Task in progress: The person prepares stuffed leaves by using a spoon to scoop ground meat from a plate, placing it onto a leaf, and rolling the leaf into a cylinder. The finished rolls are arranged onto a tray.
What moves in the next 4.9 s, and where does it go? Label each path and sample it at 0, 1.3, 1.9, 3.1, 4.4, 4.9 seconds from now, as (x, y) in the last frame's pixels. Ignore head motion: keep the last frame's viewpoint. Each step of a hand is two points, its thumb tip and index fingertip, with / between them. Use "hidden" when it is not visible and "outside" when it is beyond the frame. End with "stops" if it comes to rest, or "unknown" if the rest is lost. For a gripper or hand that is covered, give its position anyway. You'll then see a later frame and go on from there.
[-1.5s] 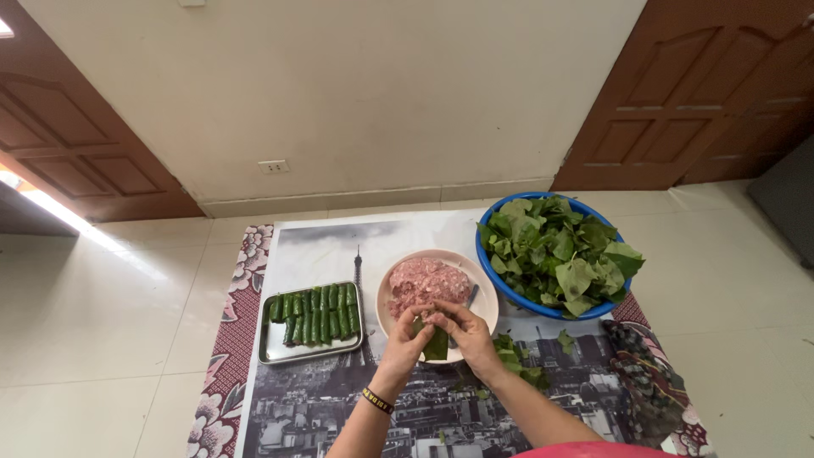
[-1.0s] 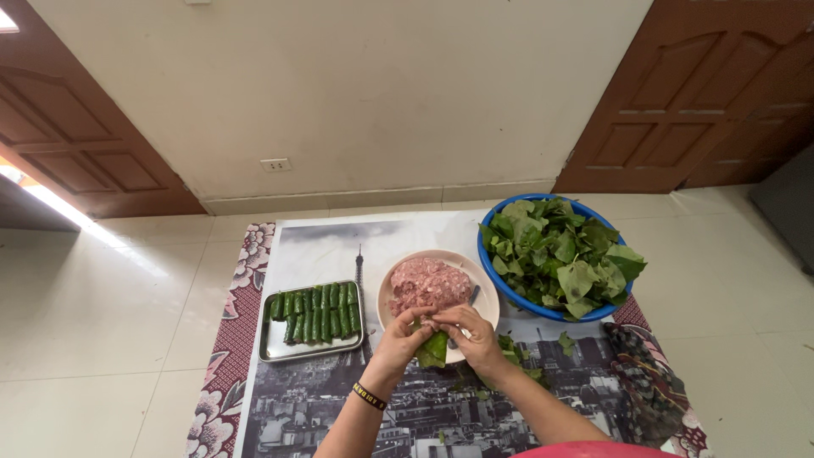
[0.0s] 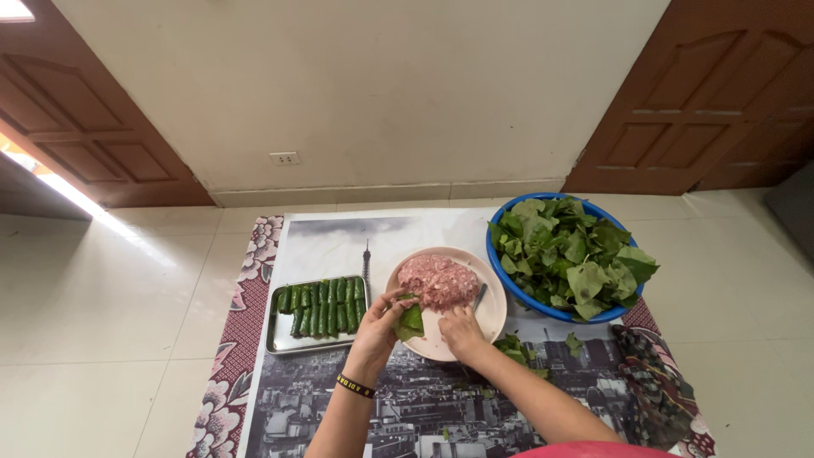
green leaf wrapped around meat: (408, 319) (421, 337) (423, 328) (421, 294) (426, 310) (417, 296)
left hand: (399, 303)/(406, 291) (417, 316)/(419, 299) (406, 309)/(417, 298) (421, 307)/(418, 302) (429, 320)/(420, 313) (413, 302)/(416, 296)
right hand: (442, 337)/(443, 329) (428, 314)/(422, 294) (428, 328)/(420, 307) (432, 305)/(431, 295) (440, 309)/(434, 306) (430, 312)/(432, 308)

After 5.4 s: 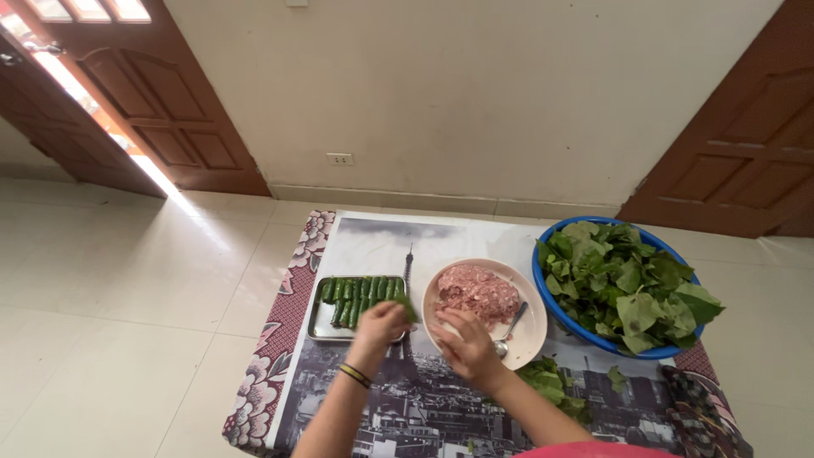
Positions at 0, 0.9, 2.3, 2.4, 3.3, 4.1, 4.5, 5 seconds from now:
green leaf wrapped around meat: (406, 308) (324, 306) hidden hidden hidden hidden hidden hidden
green leaf wrapped around meat: hidden hidden (533, 383) (533, 383) (528, 396) (527, 385) (529, 376) (513, 345)
left hand: (399, 310)/(405, 307) (325, 300)/(327, 298) (421, 316)/(413, 300) (442, 319)/(438, 304) (519, 347)/(528, 360) (514, 355)/(531, 353) (525, 359)/(530, 347) (506, 324)/(517, 318)
right hand: (436, 342)/(432, 325) (467, 343)/(464, 324) (580, 357)/(581, 360) (549, 375)/(563, 375) (556, 380)/(553, 351) (565, 394)/(577, 347) (572, 407)/(557, 391) (528, 341)/(524, 340)

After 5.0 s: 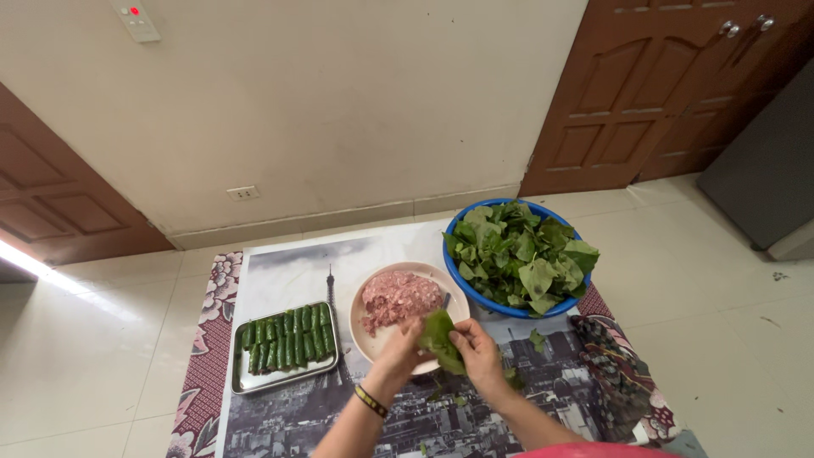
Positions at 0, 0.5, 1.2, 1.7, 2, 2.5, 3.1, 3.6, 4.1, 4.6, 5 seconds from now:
green leaf wrapped around meat: (441, 341) (415, 346) (397, 372) (367, 373) (359, 367) (390, 370) (397, 396) (385, 390) (388, 379) (403, 373) (409, 377)
metal spoon: (445, 304) (445, 304) (445, 304) (445, 304) (445, 304) (445, 304) (445, 304) (445, 304) (426, 326) (411, 314) (411, 314)
left hand: (427, 324)/(438, 315) (413, 342)/(422, 338) (394, 359)/(405, 354) (361, 365)/(367, 354) (353, 357)/(358, 352) (388, 356)/(394, 346) (396, 374)/(400, 366) (379, 372)/(384, 364) (383, 366)/(385, 353) (399, 360)/(401, 345) (402, 362)/(405, 345)
right hand: (453, 334)/(450, 333) (422, 358)/(430, 320) (426, 383)/(413, 370) (376, 333)/(367, 320) (371, 342)/(367, 336) (387, 346)/(380, 338) (409, 379)/(406, 362) (445, 322)/(446, 320) (437, 335)/(441, 328) (406, 354)/(404, 350) (407, 352)/(410, 347)

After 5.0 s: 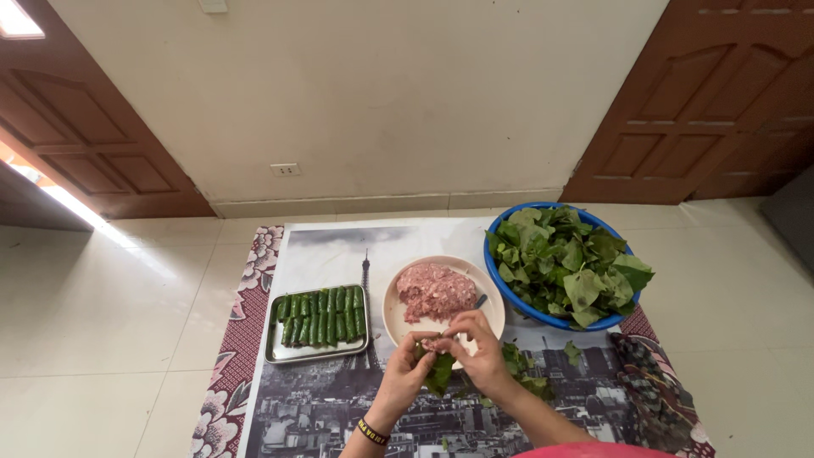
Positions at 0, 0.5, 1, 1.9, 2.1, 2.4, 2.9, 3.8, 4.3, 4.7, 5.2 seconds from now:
green leaf wrapped around meat: (439, 369) (437, 377) (449, 344) (456, 337) (453, 336) (448, 337) (436, 345) (395, 347) (268, 320) (279, 325) hidden
left hand: (434, 353)/(438, 336) (431, 348)/(435, 338) (448, 374)/(444, 332) (440, 349)/(437, 344) (441, 352)/(435, 350) (442, 349)/(436, 345) (440, 353)/(435, 340) (390, 355)/(395, 355) (270, 321)/(266, 320) (273, 317)/(276, 318) (281, 319)/(283, 322)
right hand: (441, 344)/(445, 339) (455, 359)/(438, 343) (455, 344)/(448, 332) (454, 346)/(451, 336) (456, 347)/(451, 339) (456, 349)/(453, 338) (454, 340)/(449, 339) (401, 381)/(394, 370) (415, 385)/(409, 356) (423, 389)/(417, 361) (430, 388)/(422, 363)

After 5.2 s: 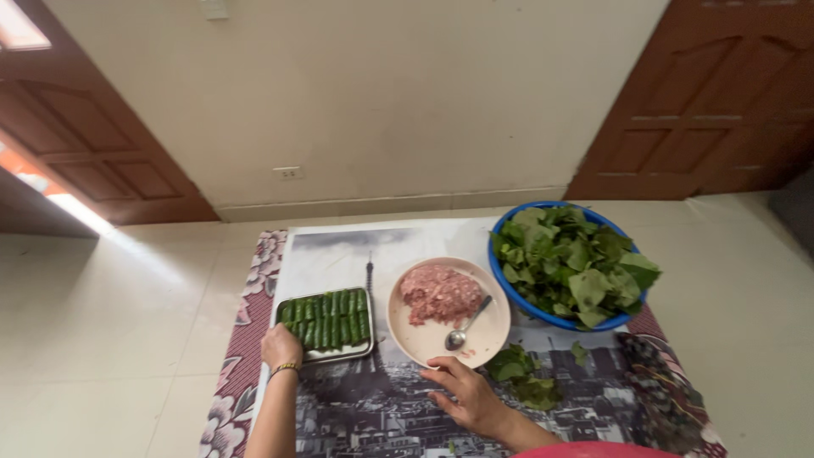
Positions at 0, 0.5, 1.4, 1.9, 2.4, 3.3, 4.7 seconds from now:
pale green leaf: hidden hidden (515, 243) (485, 324) (475, 343) (483, 363) (515, 344)
left hand: (283, 330)/(285, 332) (308, 325)/(279, 315) (390, 315)/(374, 294) (485, 332)/(483, 330) (486, 351)/(480, 337) (488, 364)/(488, 357) (516, 339)/(517, 335)
right hand: (432, 397)/(424, 372) (495, 336)/(488, 320) (523, 247)/(520, 249) (493, 342)/(494, 323) (497, 357)/(496, 326) (522, 341)/(521, 339) (538, 332)/(541, 325)

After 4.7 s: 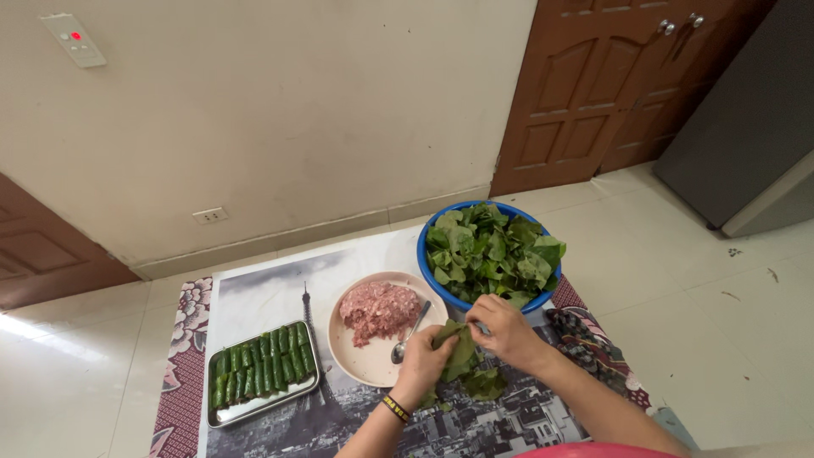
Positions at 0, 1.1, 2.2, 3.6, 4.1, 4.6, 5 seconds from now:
pale green leaf: (455, 343) (382, 341) (402, 347) (336, 368) (335, 372) (363, 376) (362, 374)
metal spoon: (412, 332) (412, 332) (412, 332) (412, 332) (389, 341) (376, 338) (373, 342)
left hand: (456, 339)/(457, 334) (373, 343)/(372, 334) (401, 354)/(397, 342) (327, 363)/(330, 362) (326, 368)/(330, 366) (354, 370)/(359, 369) (354, 368)/(357, 366)
right hand: (473, 328)/(474, 321) (431, 385)/(437, 380) (413, 346)/(415, 334) (372, 350)/(359, 338) (412, 348)/(401, 339) (414, 337)/(409, 333) (405, 348)/(386, 324)

